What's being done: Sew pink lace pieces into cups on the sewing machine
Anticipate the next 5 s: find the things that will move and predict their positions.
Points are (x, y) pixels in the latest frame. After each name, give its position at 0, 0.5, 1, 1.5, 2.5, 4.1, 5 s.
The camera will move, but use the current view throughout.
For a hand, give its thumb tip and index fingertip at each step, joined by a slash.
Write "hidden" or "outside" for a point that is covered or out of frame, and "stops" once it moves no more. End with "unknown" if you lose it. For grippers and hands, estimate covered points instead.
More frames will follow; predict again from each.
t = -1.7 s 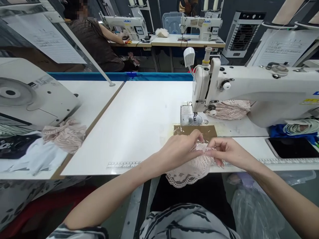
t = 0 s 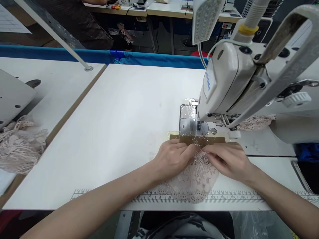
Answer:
pink lace piece: (192, 177) (192, 178) (196, 170) (199, 166) (199, 158) (199, 155) (198, 152)
left hand: (194, 151)/(196, 150) (194, 154)/(198, 153) (197, 149)/(197, 136) (200, 153)/(203, 144) (204, 153)/(202, 135) (204, 154)/(202, 135) unknown
right hand: (209, 153)/(204, 154) (211, 166)/(206, 172) (204, 140)/(200, 139) (208, 136)/(206, 134) (206, 138)/(204, 129) (209, 137)/(206, 129) outside

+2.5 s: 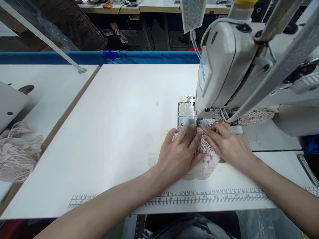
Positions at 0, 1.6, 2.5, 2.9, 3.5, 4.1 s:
pink lace piece: (200, 156) (200, 153) (198, 151) (197, 149) (198, 153) (198, 153)
smartphone: (314, 166) (314, 166) (314, 166) (314, 166) outside (317, 228)
right hand: (206, 136)/(203, 127) (209, 134)/(206, 126) outside outside outside outside

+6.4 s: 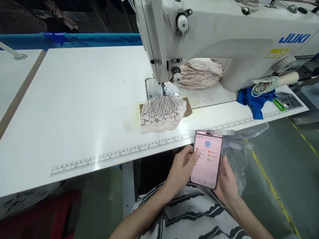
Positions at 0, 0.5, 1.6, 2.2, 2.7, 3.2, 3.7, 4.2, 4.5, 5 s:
left hand: (200, 151)/(198, 159) (199, 150)/(199, 161) (214, 182)/(208, 153) (212, 179)/(205, 154) (211, 178)/(204, 154) stops
right hand: (222, 155)/(206, 150) (223, 155)/(208, 149) (221, 156)/(211, 155) (215, 161)/(209, 155) (212, 169)/(207, 154) (210, 166)/(205, 152) (207, 165)/(204, 152) (212, 156)/(205, 151) (210, 164)/(206, 152) (211, 165)/(207, 153)

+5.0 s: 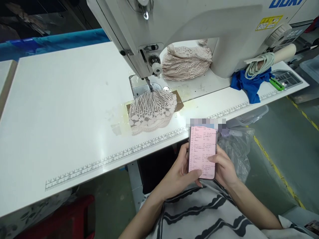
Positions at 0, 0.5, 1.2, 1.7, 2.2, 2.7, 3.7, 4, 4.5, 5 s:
smartphone: (202, 151) (202, 151) (203, 151) (203, 151) (203, 151) (203, 151) (205, 150) (213, 143) stops
left hand: (206, 171)/(200, 145) (206, 171)/(200, 146) (205, 171)/(199, 146) (200, 163)/(200, 145) (198, 159)/(199, 144) (198, 158)/(200, 145) (198, 157)/(201, 146) (212, 175)/(206, 148) (213, 167)/(206, 147) (214, 168)/(207, 148)
right hand: (208, 158)/(203, 146) (212, 148)/(202, 140) (209, 152)/(202, 145) (209, 162)/(204, 147) (209, 154)/(203, 142) (211, 150)/(203, 139) (215, 146)/(205, 140) (224, 137)/(213, 138) (224, 136)/(213, 137) (218, 143)/(214, 138)

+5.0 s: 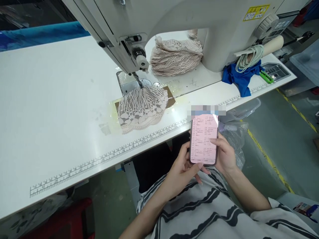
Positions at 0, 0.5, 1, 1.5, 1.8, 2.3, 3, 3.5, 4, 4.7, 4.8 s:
smartphone: (204, 138) (204, 138) (204, 137) (204, 138) (208, 135) (212, 130) (206, 146) (213, 138) (212, 137) (212, 131) (216, 131)
left hand: (206, 162)/(199, 143) (206, 163)/(199, 144) (205, 163)/(199, 144) (205, 160)/(199, 143) (210, 165)/(195, 140) (218, 160)/(196, 129) (201, 133)/(200, 126) (205, 148)/(202, 133) (207, 160)/(207, 147) (215, 156)/(198, 127) (216, 154)/(202, 125)
right hand: (210, 138)/(206, 132) (210, 139)/(205, 131) (212, 135)/(205, 127) (213, 133)/(206, 131) (221, 129)/(212, 128) (230, 127)/(213, 122) (217, 138)/(204, 137) (227, 133)/(213, 130) (228, 129)/(216, 129) (227, 129)/(215, 125) (230, 128)/(220, 123)

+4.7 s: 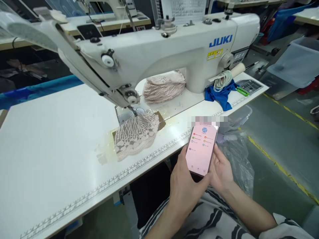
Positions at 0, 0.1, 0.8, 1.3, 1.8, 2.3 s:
smartphone: (201, 147) (205, 147) (203, 123) (213, 111) (220, 100) hidden
left hand: (208, 173)/(188, 145) (208, 169)/(192, 142) (196, 137)/(191, 114) (205, 123)/(202, 106) (222, 106)/(216, 95) (167, 148)/(169, 141)
right hand: (214, 144)/(203, 141) (216, 142)/(207, 139) (229, 114)/(224, 116) (230, 83)/(226, 84) (228, 88)/(227, 91) (198, 114)/(191, 110)

